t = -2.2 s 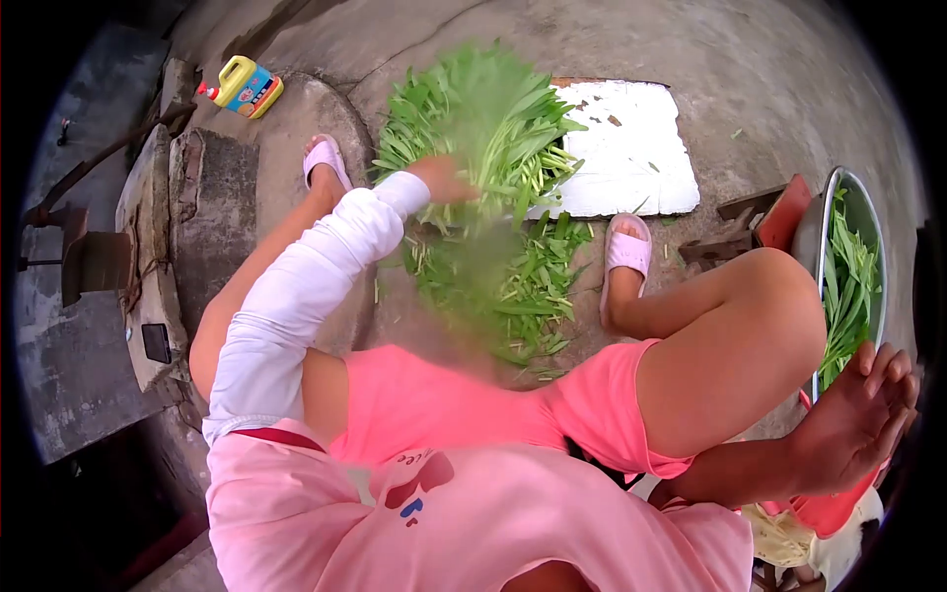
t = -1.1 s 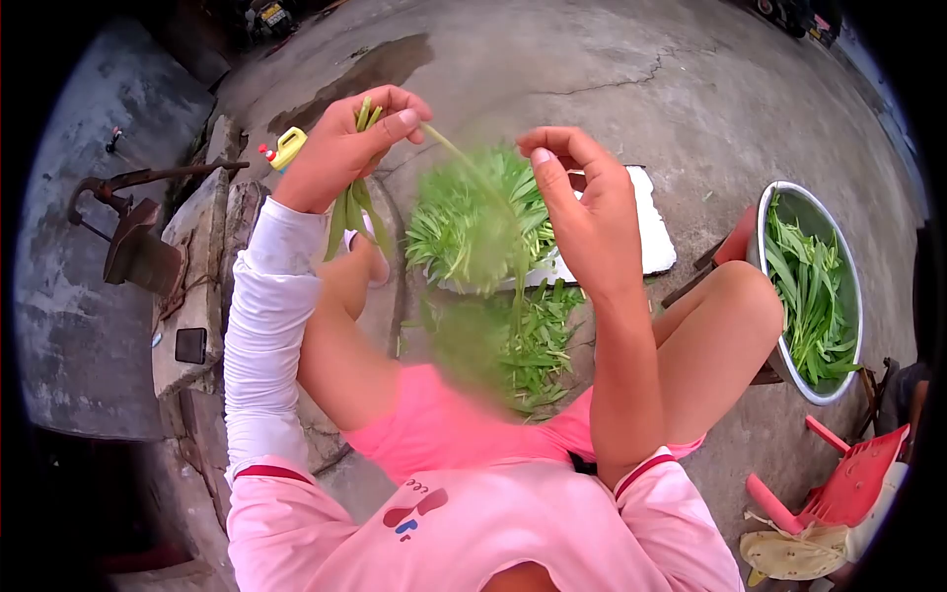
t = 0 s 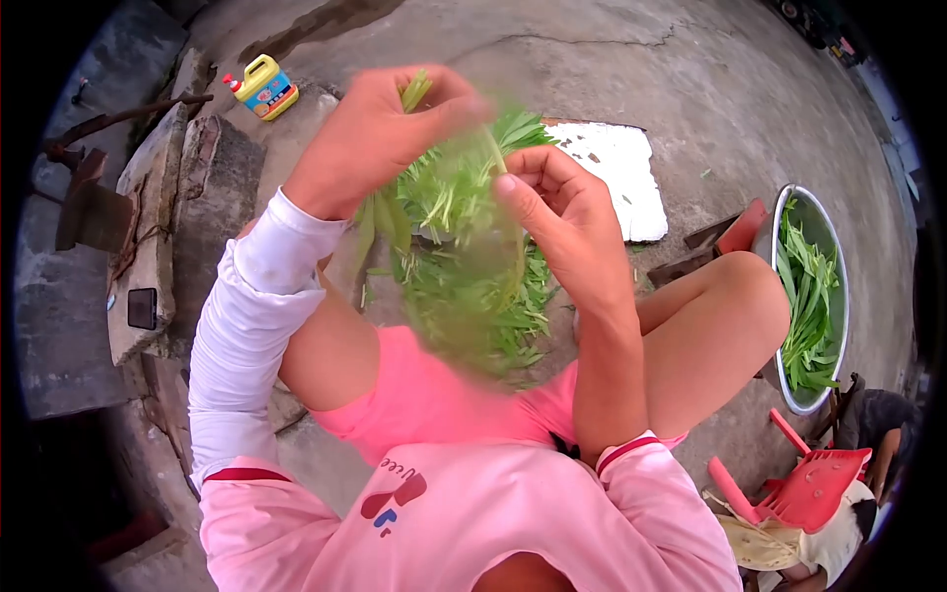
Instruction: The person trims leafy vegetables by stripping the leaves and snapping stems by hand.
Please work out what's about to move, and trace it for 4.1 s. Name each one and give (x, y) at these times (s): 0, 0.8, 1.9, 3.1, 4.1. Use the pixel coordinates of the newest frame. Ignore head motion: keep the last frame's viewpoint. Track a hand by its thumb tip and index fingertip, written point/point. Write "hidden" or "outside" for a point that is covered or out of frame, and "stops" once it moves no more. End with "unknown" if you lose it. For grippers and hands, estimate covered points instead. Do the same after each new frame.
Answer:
bunch of trimmed leafy greens: (385, 195) (410, 201) (414, 226) (417, 262) (422, 221)
slender water spinach stalk: (515, 215) (560, 267) (534, 280) (558, 227) (520, 249)
left hand: (488, 100)/(485, 112) (479, 85)/(490, 100) (518, 125)/(510, 137) (547, 173)/(532, 217) (504, 88)/(525, 129)
right hand: (505, 177)/(500, 176) (575, 153)/(548, 155) (519, 180)/(504, 179) (569, 157)/(559, 163) (510, 183)/(499, 182)

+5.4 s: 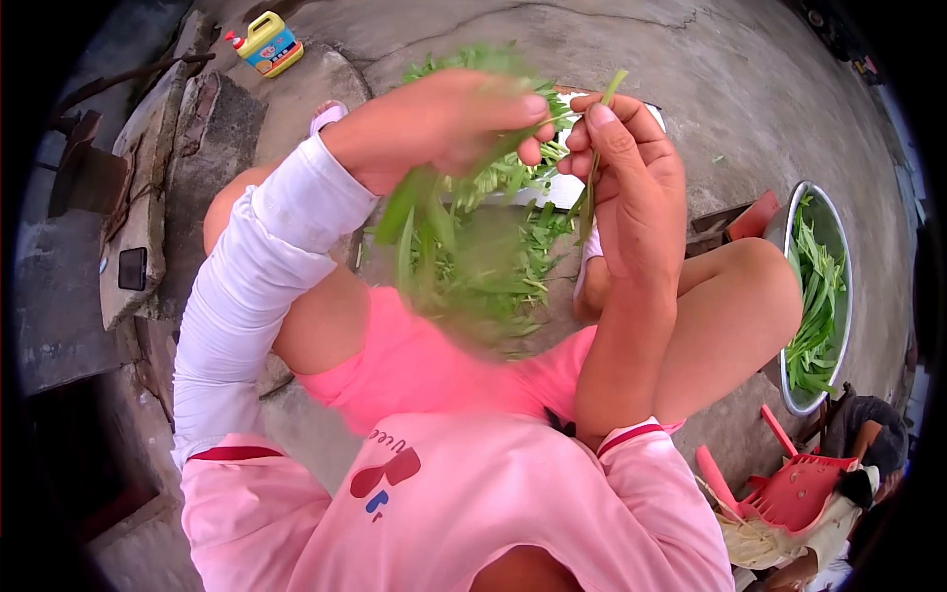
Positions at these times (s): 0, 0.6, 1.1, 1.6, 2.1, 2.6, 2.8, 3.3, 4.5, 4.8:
bunch of trimmed leafy greens: (419, 200) (419, 201) (404, 200) (415, 171) (434, 206) (425, 209) (416, 213) (428, 177) (440, 146) (443, 133)
slender water spinach stalk: (592, 155) (619, 140) (631, 133) (603, 129) (569, 111) (575, 122) (585, 125) (618, 125) (638, 121) (620, 118)
left hand: (556, 98)/(533, 140) (564, 132)/(550, 138) (543, 139)/(536, 135) (513, 98)/(500, 77) (556, 125)/(535, 134) (559, 140)/(540, 150) (553, 163)/(549, 149) (535, 79)/(533, 101) (478, 147)/(498, 134) (476, 148)/(502, 119)
right hand: (601, 109)/(576, 103) (654, 108)/(629, 93) (670, 108)/(644, 94) (637, 110)/(629, 81) (591, 111)/(598, 82) (595, 113)/(585, 100) (607, 116)/(597, 101) (633, 112)/(623, 101) (666, 116)/(659, 101) (641, 108)/(629, 91)

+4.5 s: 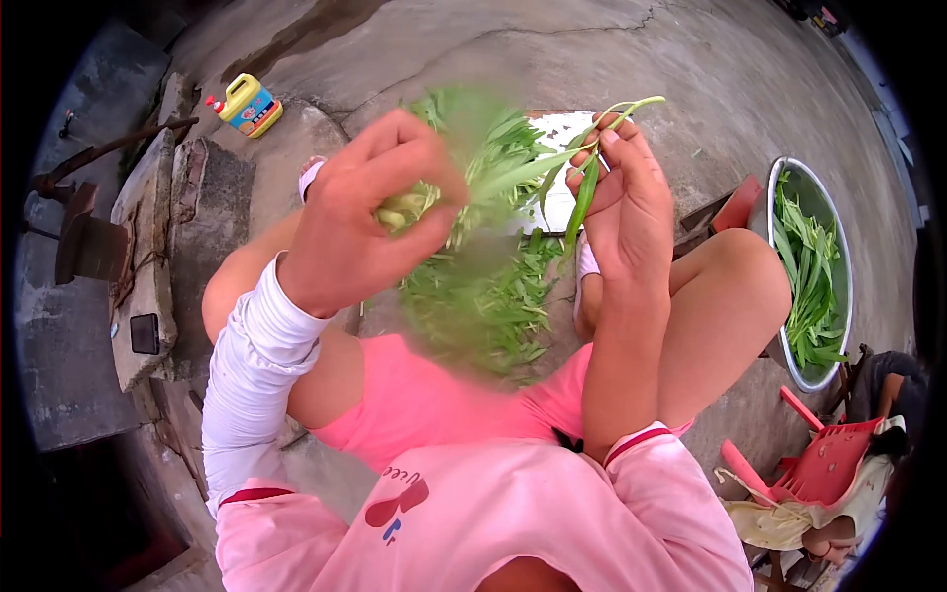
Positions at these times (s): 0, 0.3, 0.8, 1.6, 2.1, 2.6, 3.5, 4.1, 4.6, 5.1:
bunch of trimmed leafy greens: (402, 210) (404, 197) (472, 184) (482, 192) (395, 250) (493, 209) (364, 183) (254, 219) (277, 188) (257, 289)
slender water spinach stalk: (589, 145) (570, 147) (535, 149) (546, 151) (579, 147) (561, 149) (450, 166) hidden hidden hidden
left hand: (438, 204)/(450, 191) (436, 204)/(454, 174) (499, 177)/(500, 157) (504, 192)/(500, 163) (481, 174)/(482, 157) (524, 199)/(538, 172) (386, 62)/(407, 98) (201, 92)/(210, 105) (244, 75)/(252, 81) (204, 132)/(225, 125)
right hand: (614, 134)/(606, 121) (587, 133)/(575, 117) (542, 147)/(538, 134) (565, 131)/(561, 133) (617, 123)/(608, 134) (580, 130)/(570, 139) (568, 134)/(546, 135) (434, 215)/(429, 204) (439, 208)/(445, 194) (430, 226)/(433, 212)

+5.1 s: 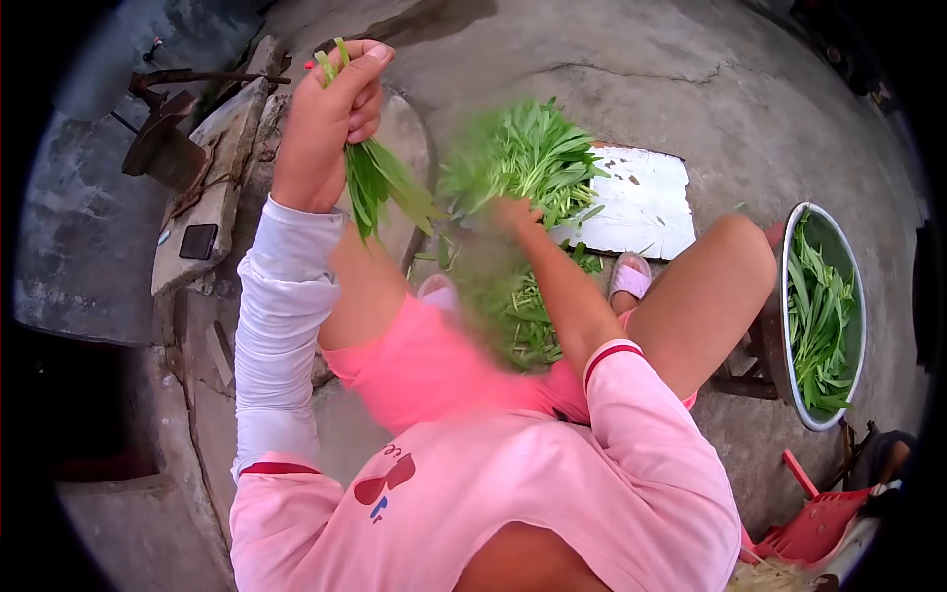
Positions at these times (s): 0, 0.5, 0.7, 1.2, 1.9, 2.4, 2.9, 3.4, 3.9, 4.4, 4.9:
bunch of trimmed leafy greens: (370, 166) (445, 74) (498, 68) (514, 104) (493, 139) (496, 136) (496, 125) (490, 89) (510, 169) (507, 176) (497, 176)
thick water spinach stalk with broad leaves: hidden (559, 65) (545, 56) (552, 86) (571, 139) (568, 141) (563, 135) (602, 155) (576, 146) (615, 172) (629, 164)
left hand: (379, 49)/(388, 54) (473, 66)/(481, 67) (524, 64)/(518, 55) (544, 103)/(534, 104) (541, 86)/(545, 101) (542, 79)/(552, 93) (544, 73)/(554, 84) (509, 51)/(514, 54) (582, 122)/(579, 134) (587, 119)/(586, 139) (586, 128)/(588, 152)
right hand: (489, 211)/(494, 202) (610, 42)/(598, 48) (595, 16)/(576, 31) (570, 66)/(563, 79) (576, 88)/(565, 90) (575, 100)/(564, 104) (559, 106)/(547, 118) (636, 80)/(625, 87) (615, 76)/(594, 78) (638, 86)/(613, 84) (661, 82)/(640, 72)

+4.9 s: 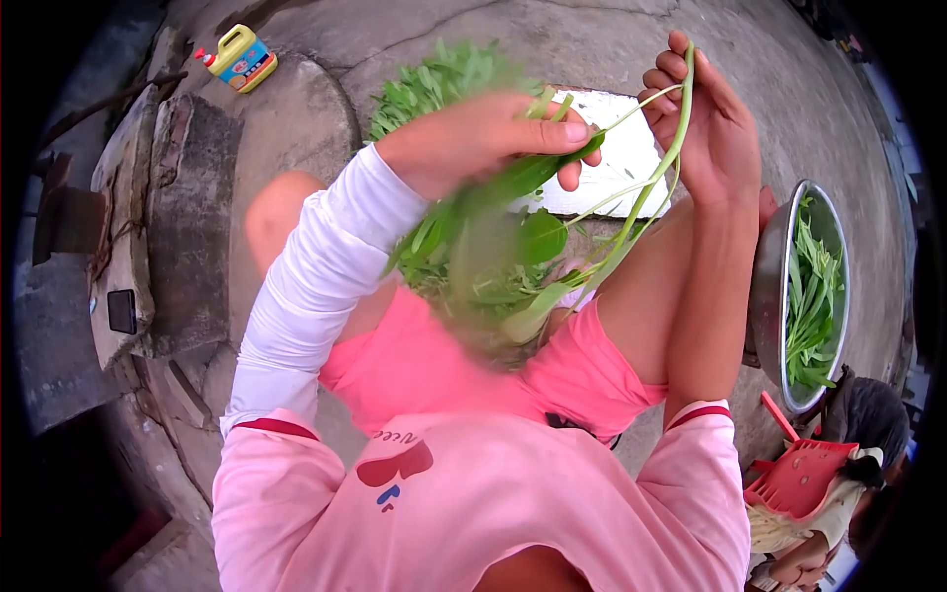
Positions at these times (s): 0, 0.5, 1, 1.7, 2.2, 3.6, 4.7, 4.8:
bunch of trimmed leafy greens: (451, 215) (459, 211) (466, 148) (440, 136) (449, 95) (453, 182) (433, 192) (427, 192)
thick water spinach stalk with broad leaves: (651, 185) (659, 172) (630, 163) (566, 165) (619, 118) (574, 171) (629, 149) (628, 150)
left hand: (595, 135)/(589, 162) (589, 137)/(587, 164) (546, 61)/(540, 54) (485, 16)/(481, 19) outside (543, 79)/(545, 98) (557, 119)/(533, 132) (550, 115)/(528, 127)
right hand: (699, 58)/(667, 37) (724, 52)/(694, 25) (666, 53)/(624, 30) (546, 96)/(528, 117) (659, 42)/(635, 30) (608, 77)/(575, 77) (648, 68)/(603, 44) (650, 69)/(603, 47)

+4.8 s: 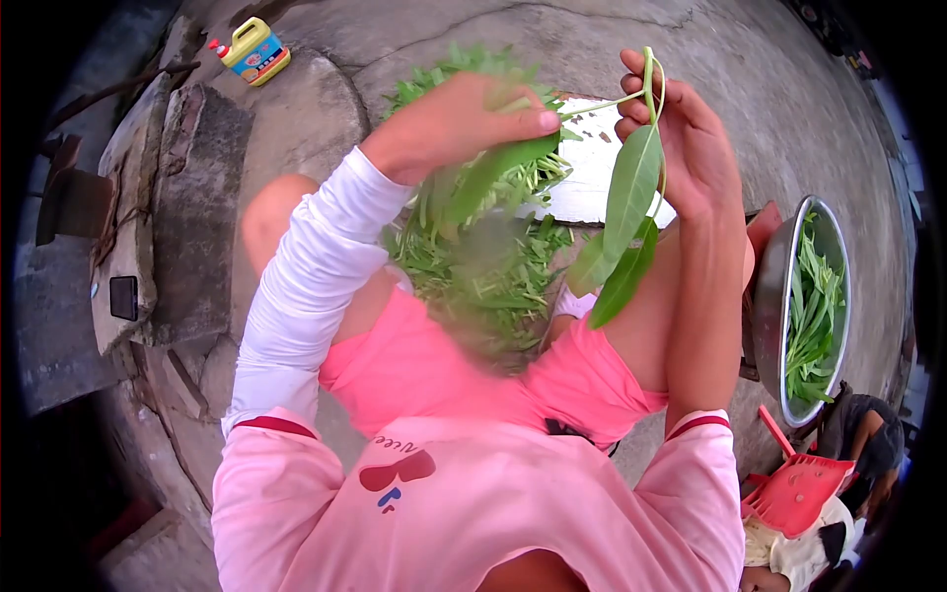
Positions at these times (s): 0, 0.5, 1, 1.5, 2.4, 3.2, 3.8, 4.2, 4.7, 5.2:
bunch of trimmed leafy greens: (441, 192) (423, 186) (462, 152) (463, 122) (505, 200) (517, 174) (494, 197) (482, 191) (468, 174) (475, 167)
thick water spinach stalk with broad leaves: (639, 160) (624, 147) (584, 152) (616, 141) (609, 148) (637, 136) (585, 118) (607, 120) (572, 112) (572, 114)
left hand: (566, 122)/(543, 134) (533, 87)/(530, 89) (519, 40)/(527, 52) outside/(469, 6) (562, 117)/(569, 130) (569, 140)/(561, 138) (566, 101)/(562, 116) (558, 97)/(568, 97) (507, 45)/(494, 64) (508, 43)/(499, 74)
right hand: (664, 81)/(619, 58) (637, 78)/(604, 62) (573, 108)/(553, 117) (650, 71)/(625, 59) (657, 70)/(646, 63) (693, 68)/(681, 66) (604, 83)/(588, 85) (616, 80)/(600, 88) (579, 93)/(560, 106) (563, 93)/(553, 98)

